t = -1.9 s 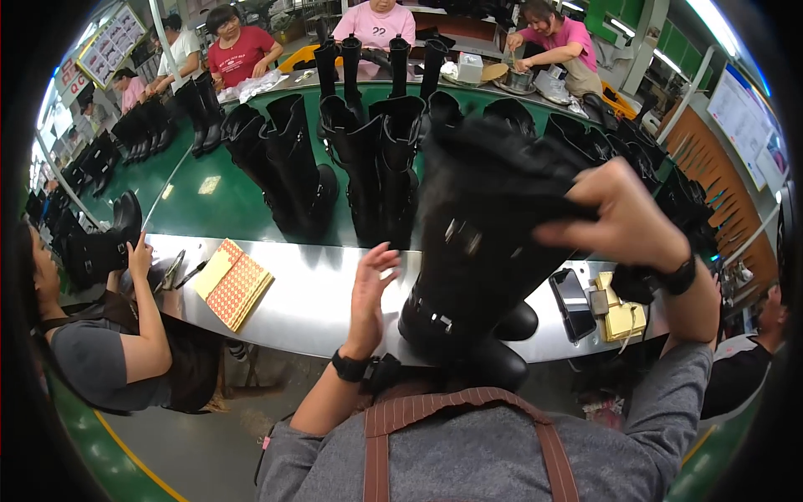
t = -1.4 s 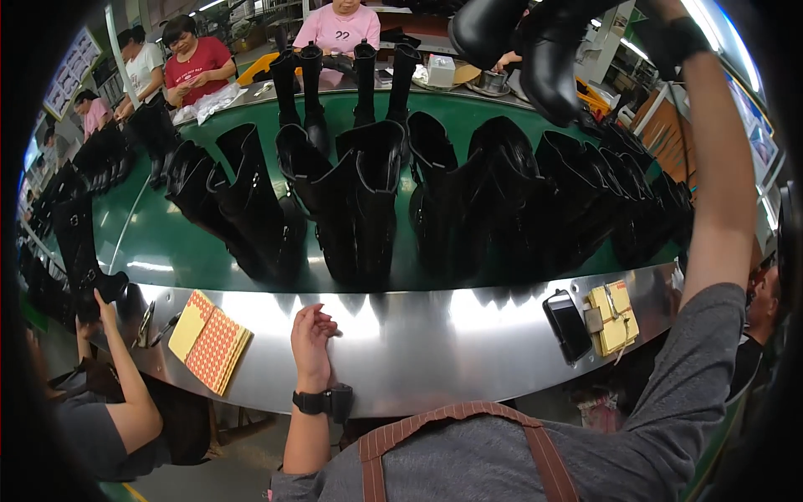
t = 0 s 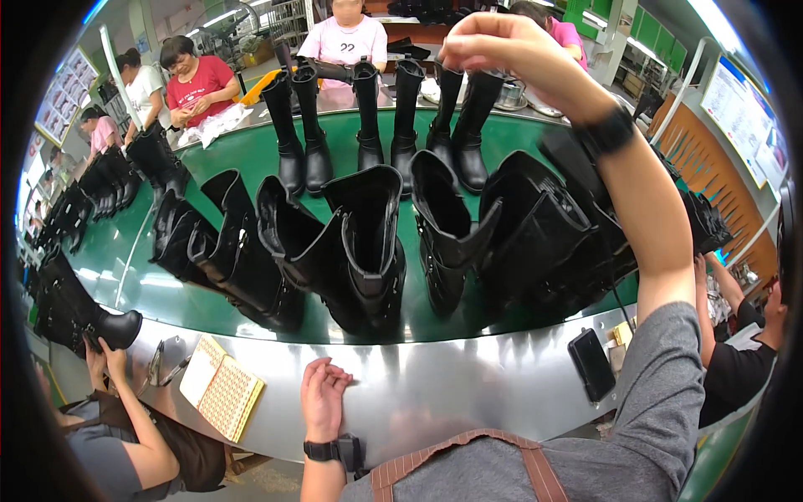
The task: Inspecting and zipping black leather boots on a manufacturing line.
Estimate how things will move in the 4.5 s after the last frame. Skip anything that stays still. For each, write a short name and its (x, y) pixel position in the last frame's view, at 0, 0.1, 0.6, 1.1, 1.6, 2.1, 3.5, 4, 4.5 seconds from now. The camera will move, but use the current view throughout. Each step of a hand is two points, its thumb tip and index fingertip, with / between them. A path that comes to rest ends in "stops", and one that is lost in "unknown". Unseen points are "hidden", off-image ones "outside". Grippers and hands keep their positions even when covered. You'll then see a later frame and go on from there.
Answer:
left hand: (320, 368)/(326, 360) (320, 366)/(326, 357) (322, 352)/(327, 343) (336, 348)/(337, 339) outside unknown
right hand: (463, 63)/(460, 68) (497, 151)/(489, 161) unknown

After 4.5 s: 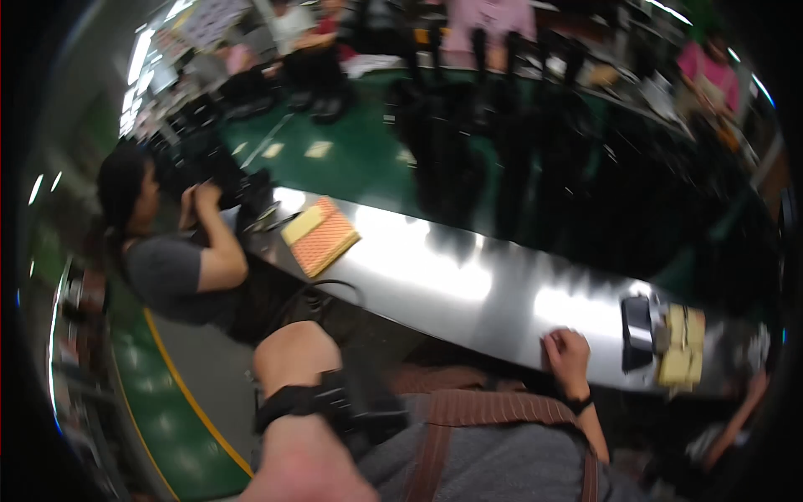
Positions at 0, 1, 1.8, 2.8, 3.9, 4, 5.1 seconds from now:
quilted black leather boot: (423, 151) (412, 145) (378, 189) (468, 240) stops
quilted black leather boot: (458, 157) (445, 146) (420, 185) (600, 268) (607, 284) (607, 282) (605, 269)
right hand: (547, 337)/(552, 338) (547, 339)/(551, 338) (532, 331)/(541, 315) (581, 309)/(588, 296) (547, 344)/(581, 320) (546, 344)/(581, 320) (549, 336)/(578, 321)

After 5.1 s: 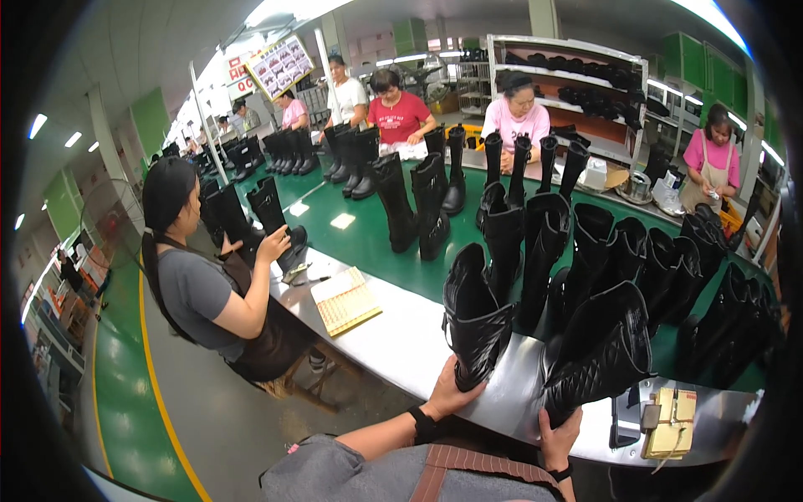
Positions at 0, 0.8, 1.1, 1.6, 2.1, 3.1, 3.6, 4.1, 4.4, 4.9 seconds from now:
quilted black leather boot: (474, 326) (473, 333) (471, 337) (459, 318) (476, 322) (452, 319) (462, 328) (467, 329) (488, 329) (497, 296)
quilted black leather boot: (596, 354) (596, 361) (598, 367) (613, 361) (592, 345) stops
left hand: (484, 384)/(471, 353) (484, 390)/(475, 358) (483, 395)/(481, 372) (467, 385)/(445, 334) (468, 392)/(480, 355) (458, 357)/(454, 343) (462, 390)/(460, 367) (463, 387)/(462, 371) (472, 390)/(470, 366) (509, 351)/(486, 299)
right hand: (541, 413)/(569, 401) (540, 419)/(569, 400) (542, 420)/(565, 405) (561, 423)/(578, 425) (522, 342)/(523, 311) (481, 389)/(489, 394) (473, 386)/(475, 392) (474, 387)/(472, 400) (495, 362)/(489, 377) (497, 353)/(491, 367)

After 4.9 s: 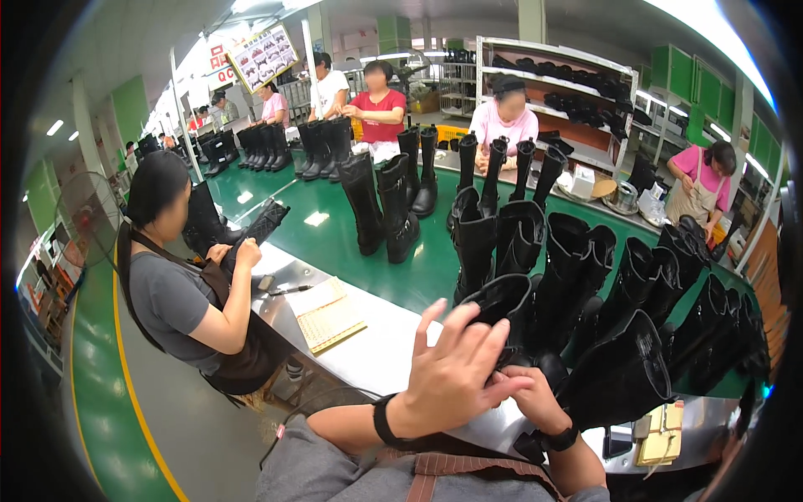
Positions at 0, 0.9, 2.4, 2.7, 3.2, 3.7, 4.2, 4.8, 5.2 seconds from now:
quilted black leather boot: (502, 320) (516, 317) (473, 341) (476, 341) (475, 341) (466, 337) (468, 337) (466, 337) (446, 335)
left hand: (520, 381)/(497, 328) (523, 358)/(571, 315) (472, 407)/(465, 387) (472, 408)/(465, 387) (471, 405)/(465, 386) (471, 405)/(466, 389) (471, 408)/(466, 389) (471, 404)/(462, 381) (467, 400)/(461, 386)
right hand: (498, 377)/(491, 390) (506, 372)/(496, 386) (525, 339)/(523, 320) (535, 333)/(536, 318) (535, 331)/(535, 319) (511, 338)/(518, 326) (511, 331)/(517, 325) (523, 357)/(528, 351) (512, 372)/(519, 360)

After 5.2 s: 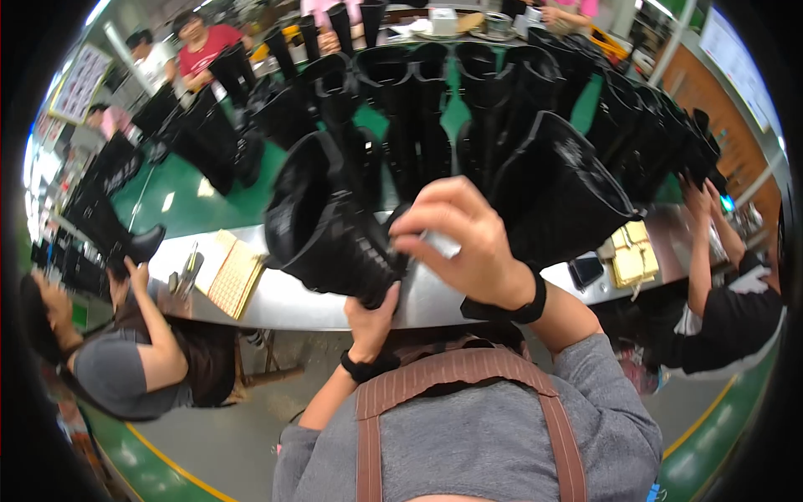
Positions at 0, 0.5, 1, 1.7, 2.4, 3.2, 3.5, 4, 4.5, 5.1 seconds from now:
quilted black leather boot: (336, 228) (307, 230) (307, 230) (307, 230) (307, 230) (350, 252) (351, 254) (427, 302) (325, 223) (387, 153)
quilted black leather boot: (558, 195) (558, 195) (558, 195) (554, 203) (536, 217) (527, 232) (528, 234) (533, 298) (447, 235) (524, 164)
left hand: (396, 285)/(382, 272) (354, 291)/(306, 293) (483, 250)/(481, 200) (498, 256)/(492, 271) (356, 327)/(331, 319) (397, 278)/(405, 252) (403, 288)/(409, 264) (410, 288)/(410, 262) (374, 272)/(397, 263) (346, 242)/(387, 220)
right hand: (407, 241)/(404, 225) (588, 252)/(633, 203) (577, 255)/(652, 200) (501, 285)/(505, 268) (500, 293)/(502, 261) (497, 270)/(475, 254) (496, 276)/(472, 262) (486, 280)/(463, 274) (474, 239)/(436, 253) (515, 223)/(469, 219)

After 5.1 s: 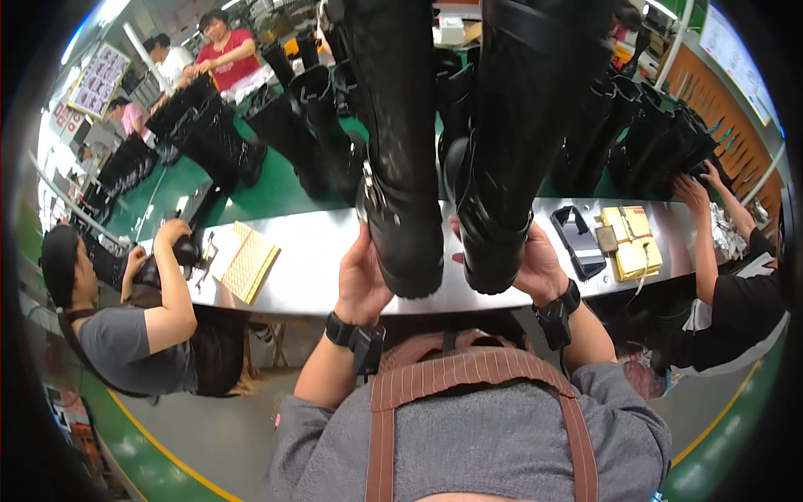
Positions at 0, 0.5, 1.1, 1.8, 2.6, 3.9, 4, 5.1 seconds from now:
quilted black leather boot: (395, 144) (376, 145) (379, 123) (391, 151) (490, 225) (410, 51) (406, 55) (367, 28)
quilted black leather boot: (514, 144) (479, 133) (471, 117) (472, 142) (546, 255) (425, 51) (421, 54) (403, 24)
left hand: (356, 223)/(395, 205) (340, 231)/(379, 207) (360, 230)/(386, 209) (357, 234)/(388, 213) (430, 260)/(456, 257) (339, 222)/(360, 218) (339, 224)/(360, 220) (345, 216)/(362, 213)
right hand: (514, 208)/(471, 205) (530, 203)/(489, 195) (515, 204)/(481, 198) (518, 213)/(478, 204) (567, 184)/(508, 70) (425, 10)/outside (419, 19)/(412, 5) (484, 249)/(486, 243)

